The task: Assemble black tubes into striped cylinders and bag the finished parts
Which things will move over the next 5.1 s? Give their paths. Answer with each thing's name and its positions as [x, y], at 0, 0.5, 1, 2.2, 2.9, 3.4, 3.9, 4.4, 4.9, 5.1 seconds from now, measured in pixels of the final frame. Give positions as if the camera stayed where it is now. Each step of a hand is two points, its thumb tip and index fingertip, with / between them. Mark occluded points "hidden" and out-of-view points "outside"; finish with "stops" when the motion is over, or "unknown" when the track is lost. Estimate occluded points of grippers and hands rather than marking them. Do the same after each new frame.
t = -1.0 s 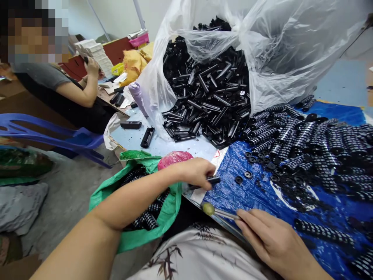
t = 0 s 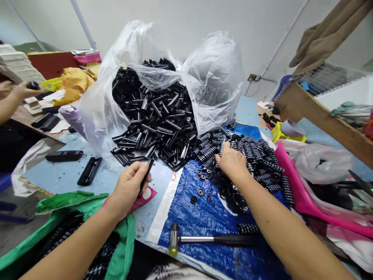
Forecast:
small mallet with yellow tip: [213, 240] [213, 240] [213, 240] [213, 240] [201, 212] [197, 248] [211, 240] stops
black plastic tube: [146, 177] [180, 190] [199, 207] [198, 207] [177, 205] [150, 228] hidden hidden hidden hidden
striped cylinder: [224, 148] [234, 193] [222, 214] [194, 221] [172, 214] [139, 234] hidden hidden hidden hidden
black plastic tube: hidden hidden hidden hidden hidden hidden [141, 158] [143, 162] [158, 192] [155, 194]
striped cylinder: hidden hidden hidden hidden hidden hidden hidden hidden [219, 167] [228, 177]
left hand: [152, 165]/[149, 175] [187, 185]/[184, 188] [217, 214]/[208, 214] [202, 212]/[198, 206] [181, 219]/[175, 209] [147, 243]/[148, 232] [142, 163]/[141, 164] [140, 170]/[145, 168] [167, 182]/[163, 178] [164, 181]/[163, 178]
right hand: [215, 151]/[223, 148] [244, 180]/[230, 181] [232, 191]/[214, 192] [194, 246]/[212, 208] [205, 222]/[202, 212] [203, 251]/[198, 242] [210, 214]/[208, 207] [212, 168]/[206, 167] [215, 170]/[219, 165] [224, 177]/[227, 169]

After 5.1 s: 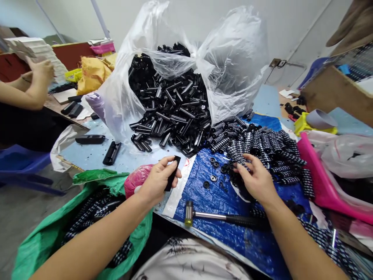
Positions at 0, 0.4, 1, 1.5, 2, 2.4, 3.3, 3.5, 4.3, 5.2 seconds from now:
small mallet with yellow tip: [224, 218] [224, 218] [224, 218] [224, 218] [224, 218] [222, 208] [207, 225] [209, 219] [226, 219] [226, 219]
black plastic tube: [173, 173] [196, 181] [214, 187] [212, 187] [206, 200] [188, 187] [159, 207] hidden hidden hidden
striped cylinder: [242, 164] [239, 189] [226, 186] [216, 199] [210, 205] [184, 191] [148, 211] hidden hidden hidden
black plastic tube: hidden hidden hidden hidden hidden hidden hidden hidden [162, 141] [171, 166]
striped cylinder: hidden hidden hidden hidden hidden hidden hidden hidden [246, 153] [248, 195]
left hand: [181, 161]/[179, 160] [208, 176]/[206, 178] [234, 199]/[223, 200] [217, 182]/[216, 192] [217, 192]/[211, 194] [192, 192]/[189, 188] [159, 217]/[159, 208] [148, 169]/[148, 169] [160, 141]/[160, 142] [181, 173]/[182, 166]
right hand: [239, 164]/[242, 157] [246, 171]/[229, 176] [226, 195]/[231, 167] [208, 214]/[227, 187] [205, 220]/[221, 186] [227, 216]/[223, 208] [214, 227]/[210, 220] [215, 222]/[214, 216] [237, 157]/[244, 151] [248, 194]/[234, 185]

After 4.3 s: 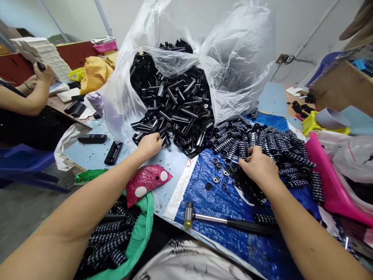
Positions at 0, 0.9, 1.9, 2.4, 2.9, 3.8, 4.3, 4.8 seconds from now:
small mallet with yellow tip: [225, 222] [225, 222] [225, 222] [225, 222] [225, 222] [211, 204] [212, 231] [234, 223]
black plastic tube: [163, 141] [172, 168] [214, 189] [212, 190] [210, 208] [186, 189] [161, 217] hidden
striped cylinder: [249, 154] [252, 199] [239, 193] [221, 201] [217, 209] [181, 199] [150, 218] hidden
black plastic tube: hidden [184, 176] [178, 159] stops
left hand: [161, 142]/[161, 143] [182, 174]/[183, 167] [231, 198]/[222, 196] [220, 190]/[216, 202] [223, 198]/[222, 201] [195, 198]/[187, 190] [161, 224]/[161, 211] [177, 159]/[176, 162]
right hand: [240, 158]/[247, 152] [253, 199]/[237, 189] [252, 177]/[234, 177] [215, 217]/[235, 187] [212, 224]/[231, 194] [220, 210]/[213, 198] [222, 231]/[218, 223] [234, 178]/[235, 177]

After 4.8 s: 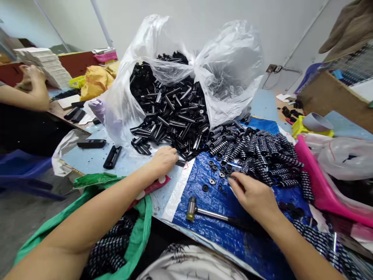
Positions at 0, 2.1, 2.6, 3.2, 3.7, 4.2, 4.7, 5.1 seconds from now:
small mallet with yellow tip: [226, 219] [226, 219] [226, 219] [226, 219] [226, 219] [226, 219] [224, 197] [199, 214]
black plastic tube: [178, 162] [163, 173] [208, 190] [207, 185] [211, 194] [203, 198] [189, 192] [190, 192]
striped cylinder: hidden [262, 207] [232, 197] [214, 202] [214, 201] [206, 205] [184, 196] [185, 197]
left hand: [175, 161]/[174, 165] [178, 163]/[178, 162] [226, 195]/[218, 192] [210, 179]/[210, 197] [214, 183]/[217, 195] [213, 192]/[210, 193] [194, 201]/[188, 194] [195, 203]/[187, 192]
right hand: [229, 179]/[230, 178] [261, 184]/[238, 186] [243, 179]/[224, 180] [209, 214]/[226, 182] [210, 215]/[229, 188] [206, 219]/[217, 190] [225, 208]/[222, 200] [210, 221]/[202, 212]

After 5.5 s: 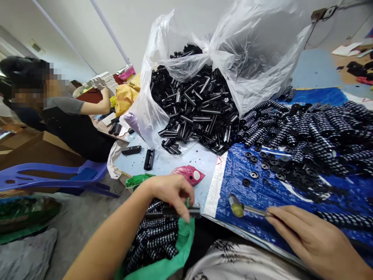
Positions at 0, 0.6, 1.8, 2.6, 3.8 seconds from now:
small mallet with yellow tip: [263, 212] [276, 211] [276, 211] [276, 211] [260, 191]
black plastic tube: hidden [180, 145] [241, 174] [253, 180] [227, 183]
striped cylinder: hidden hidden [292, 183] [267, 192] [221, 189]
left hand: [194, 216]/[195, 206] [178, 148]/[178, 152] [253, 170]/[251, 178] [267, 179]/[262, 190] [235, 192]/[226, 185]
right hand: [272, 220]/[264, 211] [266, 179]/[262, 176] [296, 159]/[273, 167] [259, 209]/[281, 174] [269, 198]/[263, 189]

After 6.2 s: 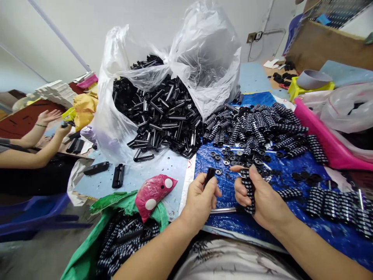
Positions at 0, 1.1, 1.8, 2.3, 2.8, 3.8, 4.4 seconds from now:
small mallet with yellow tip: [231, 210] [231, 210] [231, 210] [224, 189] [212, 221] [238, 209] [238, 209]
black plastic tube: [209, 179] [219, 191] [210, 195] [197, 190] [199, 189] hidden hidden
striped cylinder: [248, 191] [224, 194] [214, 198] [193, 197] [196, 196] hidden hidden
black plastic tube: hidden hidden hidden hidden hidden [167, 147] [184, 174]
left hand: [219, 178]/[216, 186] [224, 181]/[228, 182] [216, 189]/[213, 187] [204, 198]/[197, 194] [205, 200]/[196, 192] [169, 152]/[170, 156] [187, 162]/[189, 165]
right hand: [250, 165]/[233, 170] [223, 205]/[230, 181] [222, 218]/[223, 185] [232, 196]/[228, 190] [221, 222]/[214, 217] [230, 153]/[228, 152] [233, 144]/[239, 137]

